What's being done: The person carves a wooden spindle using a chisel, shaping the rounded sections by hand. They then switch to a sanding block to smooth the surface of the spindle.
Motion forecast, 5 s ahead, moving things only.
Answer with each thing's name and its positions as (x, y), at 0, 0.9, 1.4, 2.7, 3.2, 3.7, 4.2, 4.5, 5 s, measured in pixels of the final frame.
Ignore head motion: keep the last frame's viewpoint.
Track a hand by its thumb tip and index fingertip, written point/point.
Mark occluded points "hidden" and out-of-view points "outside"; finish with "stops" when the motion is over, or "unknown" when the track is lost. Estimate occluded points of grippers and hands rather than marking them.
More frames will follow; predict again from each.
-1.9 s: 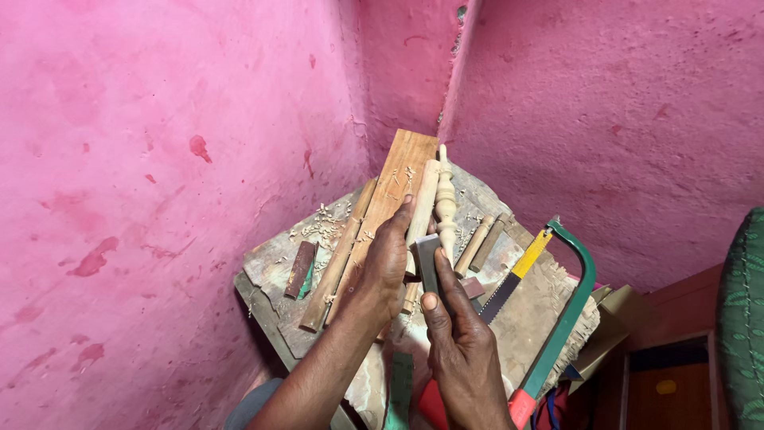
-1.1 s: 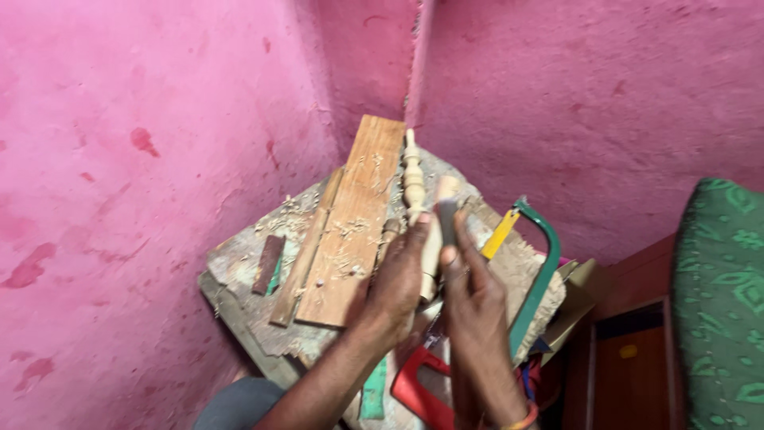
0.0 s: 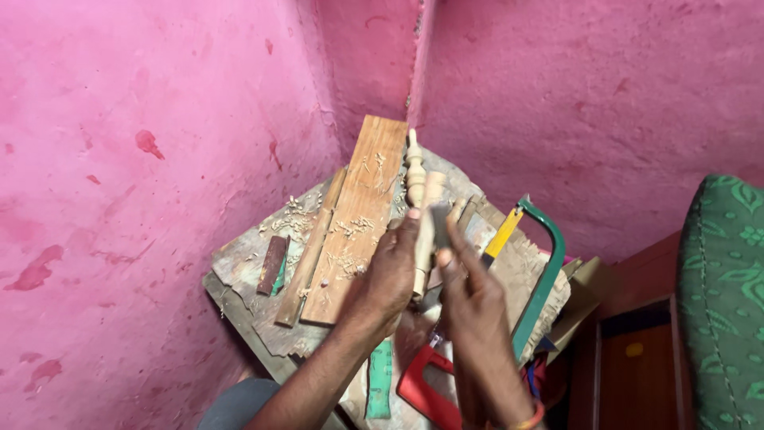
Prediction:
metal chisel with wooden handle: (442, 231) (451, 212) (429, 244) (434, 234) (428, 253) (427, 238) (449, 219) (453, 215) (434, 243)
left hand: (403, 212)/(436, 237) (412, 209)/(440, 248) (404, 208)/(431, 252) (404, 218)/(431, 258) (405, 218)/(438, 255) (395, 209)/(429, 235) (406, 206)/(439, 234) (413, 211)/(439, 249) (410, 214)/(444, 232)
right hand: (436, 265)/(446, 235) (452, 259)/(457, 229) (437, 260)/(442, 226) (438, 269)/(447, 235) (441, 262)/(449, 227) (429, 269)/(436, 236) (443, 261)/(453, 228) (449, 258)/(455, 224) (441, 264)/(453, 233)

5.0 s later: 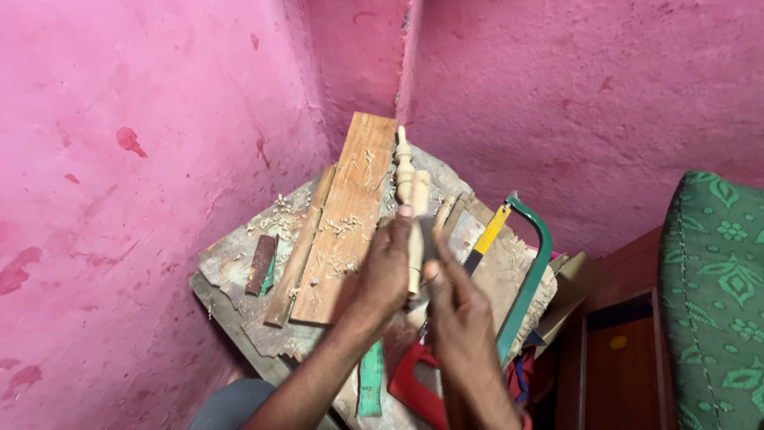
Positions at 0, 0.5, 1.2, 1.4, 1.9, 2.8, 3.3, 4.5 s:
plain pale wooden spindle blank: (415, 235) (427, 242) (398, 220) (413, 241) (399, 243) (406, 241) (418, 237) (393, 225)
metal chisel with wooden handle: (429, 240) (442, 219) (409, 241) (426, 234) (413, 250) (420, 250) (434, 224) (405, 252)
left hand: (405, 211)/(438, 229) (412, 217)/(442, 243) (377, 204)/(411, 230) (391, 214)/(424, 243) (391, 221)/(425, 244) (396, 218)/(428, 248) (402, 214)/(427, 252) (379, 209)/(416, 237)
right hand: (436, 261)/(447, 230) (439, 258)/(449, 229) (410, 278)/(421, 239) (423, 267)/(433, 237) (426, 265)/(432, 233) (440, 258)/(449, 227) (432, 254)/(444, 223) (421, 268)/(431, 238)

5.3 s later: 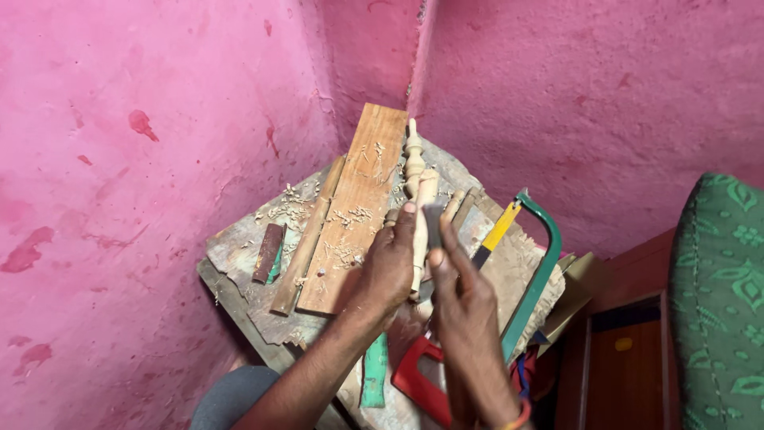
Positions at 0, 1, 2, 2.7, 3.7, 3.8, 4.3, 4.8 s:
plain pale wooden spindle blank: (420, 234) (433, 252) (445, 259) (400, 214) (439, 253) (435, 245) (442, 247) (426, 242)
metal chisel with wooden handle: (434, 229) (447, 235) (468, 213) (407, 253) (460, 222) (455, 228) (461, 220) (440, 226)
left hand: (404, 206)/(430, 246) (418, 229)/(441, 253) (429, 232)/(450, 276) (380, 193)/(411, 212) (421, 216)/(443, 257) (420, 219)/(442, 254) (424, 217)/(441, 259) (409, 215)/(438, 250)
right hand: (431, 260)/(443, 222) (458, 246)/(472, 219) (462, 243)/(473, 212) (412, 278)/(421, 238) (455, 256)/(464, 224) (457, 252)/(466, 221) (457, 255)/(464, 227) (439, 264)/(446, 235)

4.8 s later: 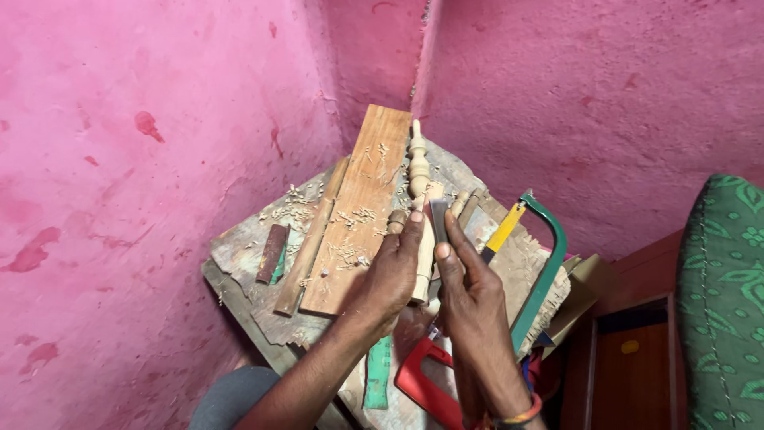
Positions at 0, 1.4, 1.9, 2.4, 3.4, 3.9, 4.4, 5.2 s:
plain pale wooden spindle blank: (426, 242) (449, 264) (423, 243) (421, 240) (444, 253) (429, 258) (437, 252) (434, 248)
metal chisel with wooden handle: (439, 226) (471, 210) (442, 233) (436, 241) (472, 206) (441, 241) (453, 223) (457, 223)
left hand: (409, 215)/(438, 250) (436, 229)/(455, 274) (414, 213)/(438, 238) (417, 218)/(444, 226) (430, 226)/(453, 233) (426, 222)/(453, 240) (431, 225)/(453, 231) (421, 225)/(447, 244)
right hand: (439, 264)/(446, 235) (465, 243)/(473, 216) (445, 259)/(452, 228) (447, 256)/(456, 229) (467, 237)/(475, 213) (460, 249)/(469, 223) (455, 250)/(466, 223) (458, 246)/(468, 218)

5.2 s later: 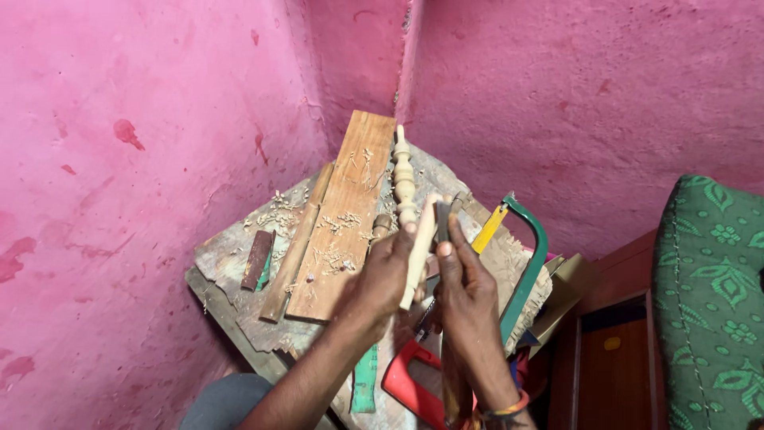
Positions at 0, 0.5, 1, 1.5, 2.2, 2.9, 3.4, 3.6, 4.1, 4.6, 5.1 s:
plain pale wooden spindle blank: (420, 251) (403, 237) (407, 248) (417, 250) (427, 259) (386, 222) (414, 245) (411, 246) (414, 251) (420, 260) (396, 239)
metal chisel with wooden handle: (443, 226) (416, 240) (420, 236) (430, 224) (439, 237) (395, 258) (427, 228) (425, 230) (424, 235) (439, 235) (411, 250)
left hand: (407, 228)/(433, 246) (385, 216)/(416, 228) (394, 222)/(420, 229) (396, 225)/(425, 249) (416, 233)/(445, 254) (368, 201)/(396, 210) (393, 222)/(422, 228) (388, 221)/(419, 235) (394, 227)/(419, 244) (407, 235)/(434, 254) (381, 214)/(409, 238)
right hand: (443, 248)/(453, 220) (421, 263)/(431, 228) (421, 259)/(434, 231) (422, 253)/(435, 217) (460, 228)/(471, 205) (396, 281)/(404, 246) (425, 257)/(433, 226) (426, 267)/(431, 238) (423, 256)/(431, 222) (438, 246)/(445, 212) (414, 272)/(423, 240)

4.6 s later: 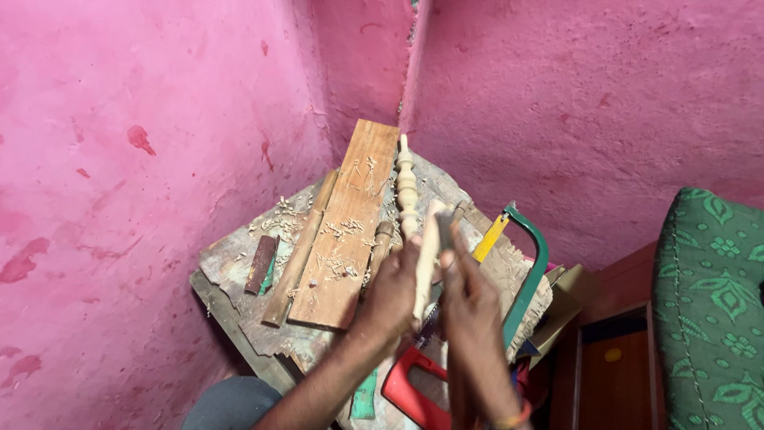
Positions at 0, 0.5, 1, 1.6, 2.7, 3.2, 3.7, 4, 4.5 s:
plain pale wooden spindle blank: (426, 260) (402, 238) (433, 264) (399, 234) (411, 256) (420, 257) stops
metal chisel with wooden handle: (445, 235) (417, 250) (454, 215) (408, 252) (424, 245) (431, 241) (446, 227) (434, 239) (437, 237)
left hand: (413, 235)/(439, 254) (388, 213)/(415, 238) (415, 234)/(437, 252) (385, 212)/(413, 241) (403, 225)/(429, 261) (414, 231)/(429, 267) (417, 235)/(440, 261) (411, 233)/(444, 264) (409, 231)/(435, 270)
right hand: (444, 246)/(452, 213) (420, 272)/(429, 241) (447, 249)/(452, 220) (412, 273)/(422, 239) (433, 259)/(447, 230) (440, 251)/(454, 217) (457, 237)/(466, 208) (446, 255)/(452, 225) (452, 250)/(458, 224)

